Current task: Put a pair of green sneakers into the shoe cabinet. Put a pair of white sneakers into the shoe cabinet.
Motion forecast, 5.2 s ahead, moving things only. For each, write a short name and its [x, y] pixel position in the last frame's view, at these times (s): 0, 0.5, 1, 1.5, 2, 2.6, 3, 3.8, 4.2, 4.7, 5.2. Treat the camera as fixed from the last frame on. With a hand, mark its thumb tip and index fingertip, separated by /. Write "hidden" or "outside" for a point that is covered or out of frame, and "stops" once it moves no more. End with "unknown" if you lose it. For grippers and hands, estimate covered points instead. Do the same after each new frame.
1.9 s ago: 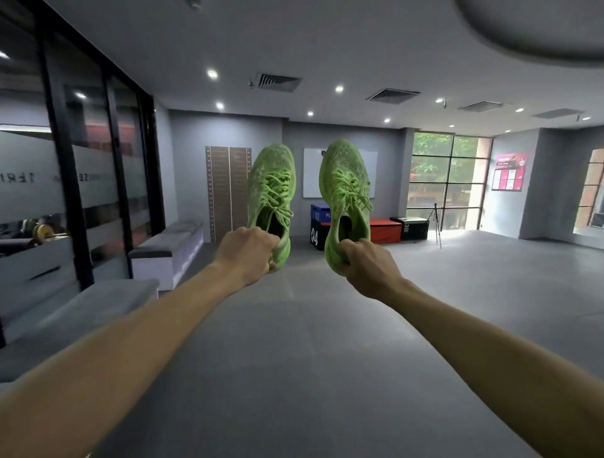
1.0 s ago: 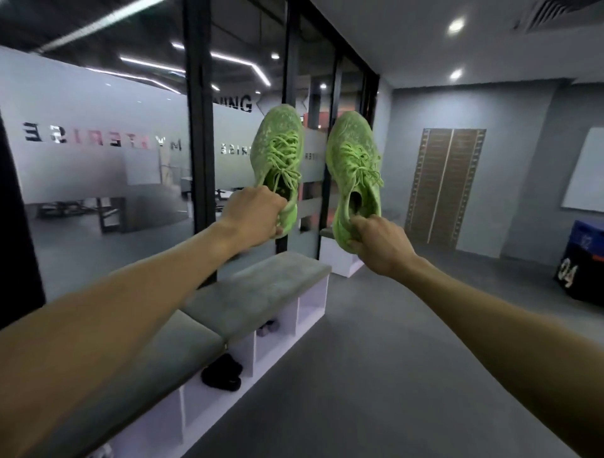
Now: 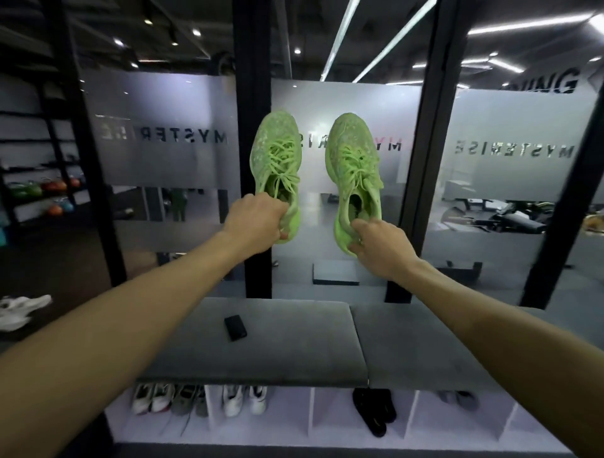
green sneaker: [277, 176] [259, 209] [268, 266] [264, 352] [263, 439] [271, 420] [276, 401] [277, 394] [275, 399] stops
green sneaker: [354, 181] [321, 212] [300, 262] [294, 346] [291, 435] [291, 417] [293, 401] [291, 394] [293, 401] stops
left hand: [285, 233]/[273, 225] [269, 260]/[254, 254] [273, 300]/[265, 297] [268, 384]/[261, 380] outside [275, 445]/[270, 441] [279, 421]/[277, 415] [280, 411]/[276, 394] [277, 424]/[272, 401] [257, 437]/[251, 399] [230, 368]/[220, 331]
right hand: [353, 243]/[358, 239] [323, 265]/[324, 260] [301, 297]/[303, 298] [295, 382]/[296, 379] outside [289, 442]/[289, 437] [291, 419]/[291, 412] [284, 409]/[290, 392] [281, 421]/[285, 394] [268, 435]/[274, 397] [247, 364]/[253, 328]

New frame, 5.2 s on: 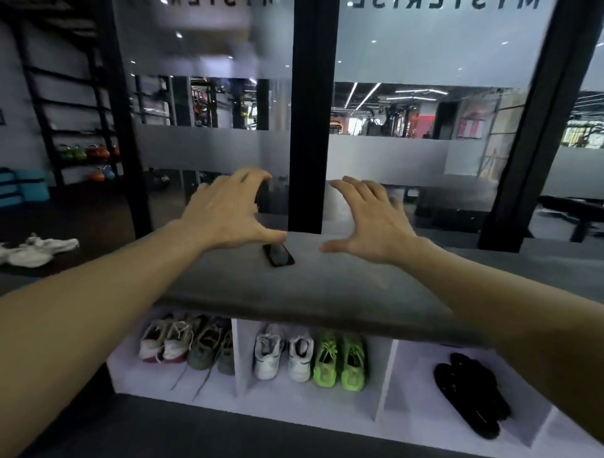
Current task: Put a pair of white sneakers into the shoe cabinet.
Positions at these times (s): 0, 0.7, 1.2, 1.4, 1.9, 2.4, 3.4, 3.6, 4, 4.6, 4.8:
left hand: [288, 228]/[268, 166] outside outside outside unknown
right hand: [319, 236]/[333, 169] outside outside outside unknown

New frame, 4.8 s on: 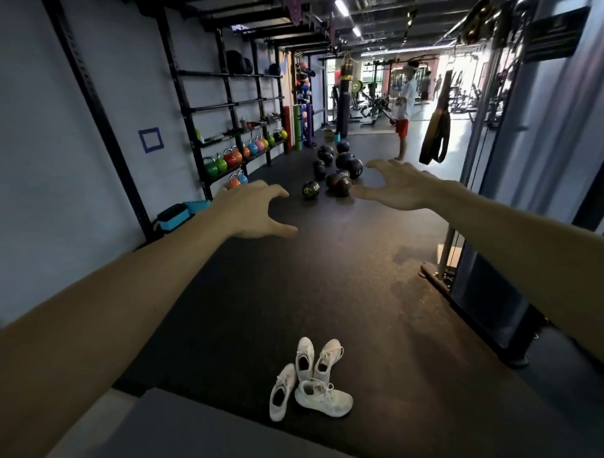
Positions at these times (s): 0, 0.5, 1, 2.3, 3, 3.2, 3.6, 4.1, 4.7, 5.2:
white sneaker with lavender heel: [327, 360] [327, 360] [327, 360] [327, 360] [327, 360] [325, 359] [322, 362] [347, 305] [386, 176] [400, 98]
white sneaker with lavender heel: [324, 398] [324, 398] [324, 398] [324, 398] [324, 398] [325, 397] [336, 390] [372, 327] [426, 189] [496, 91]
left hand: [297, 228]/[285, 190] [275, 189]/[277, 166] [281, 193]/[292, 176] [304, 346]/[312, 338] [313, 379]/[319, 372] [316, 381]/[314, 375] [312, 373]/[309, 370] [331, 322]/[330, 319] [358, 201]/[360, 198] [360, 141]/[358, 138]
right hand: [349, 190]/[367, 161] [314, 166]/[341, 151] [315, 184]/[344, 174] [320, 342]/[336, 344] [291, 383]/[301, 390] [296, 386]/[302, 390] [312, 385]/[312, 387] [341, 335]/[343, 333] [371, 215]/[376, 207] [388, 158]/[391, 153]

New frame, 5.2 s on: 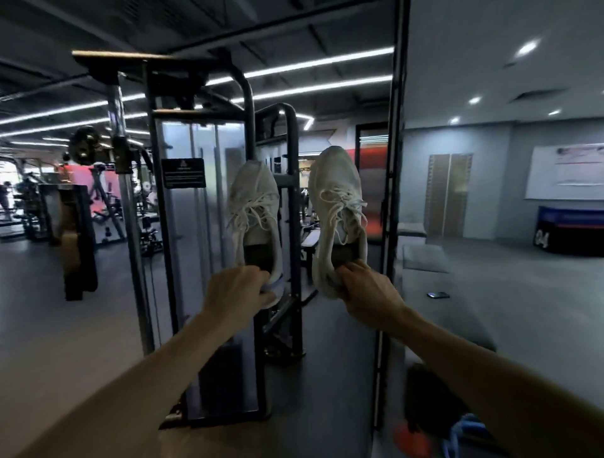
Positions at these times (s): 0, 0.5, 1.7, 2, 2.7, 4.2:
white sneaker with lavender heel: [257, 231] [464, 219] outside outside outside [577, 192]
white sneaker with lavender heel: [338, 220] [556, 215] outside outside outside [601, 190]
left hand: [284, 289]/[265, 287] [491, 285]/[466, 280] outside outside outside [581, 202]/[577, 201]
right hand: [347, 290]/[343, 284] [577, 289]/[567, 283] outside outside outside outside/[602, 202]

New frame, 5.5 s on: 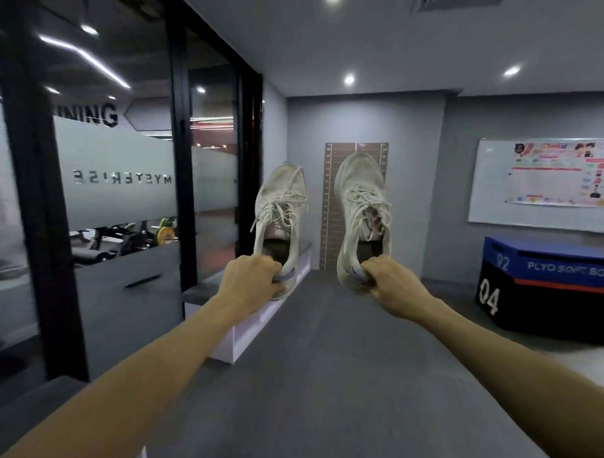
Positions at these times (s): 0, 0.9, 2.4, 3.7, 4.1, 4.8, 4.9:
white sneaker with lavender heel: [280, 229] [55, 222] outside outside outside outside outside
white sneaker with lavender heel: [362, 220] [141, 216] [36, 318] outside outside outside outside
left hand: [286, 281]/[271, 279] [84, 268]/[69, 272] [12, 376]/outside outside outside outside outside
right hand: [365, 282]/[366, 280] [158, 263]/[162, 260] [63, 352]/[63, 351] outside outside outside outside

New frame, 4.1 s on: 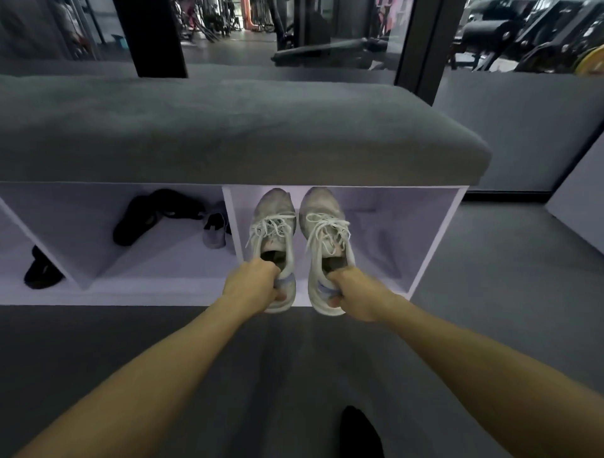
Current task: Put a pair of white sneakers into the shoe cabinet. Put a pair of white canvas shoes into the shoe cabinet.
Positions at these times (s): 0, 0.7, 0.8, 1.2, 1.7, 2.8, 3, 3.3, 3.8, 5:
white sneaker with lavender heel: [274, 247] [274, 234] [274, 235] [272, 233] [271, 216] [271, 216] [271, 216] [271, 216] [271, 216] hidden
white sneaker with lavender heel: [327, 248] [305, 236] [304, 236] [300, 233] [308, 212] [308, 212] [308, 212] [308, 212] [308, 212] hidden
left hand: [282, 292]/[269, 287] [277, 258]/[272, 250] [277, 257]/[272, 249] [287, 258]/[279, 231] [282, 247]/[266, 202] unknown
right hand: [330, 296]/[334, 291] [303, 256]/[303, 246] [303, 255]/[302, 246] [287, 255]/[295, 232] [286, 242]/[298, 196] unknown

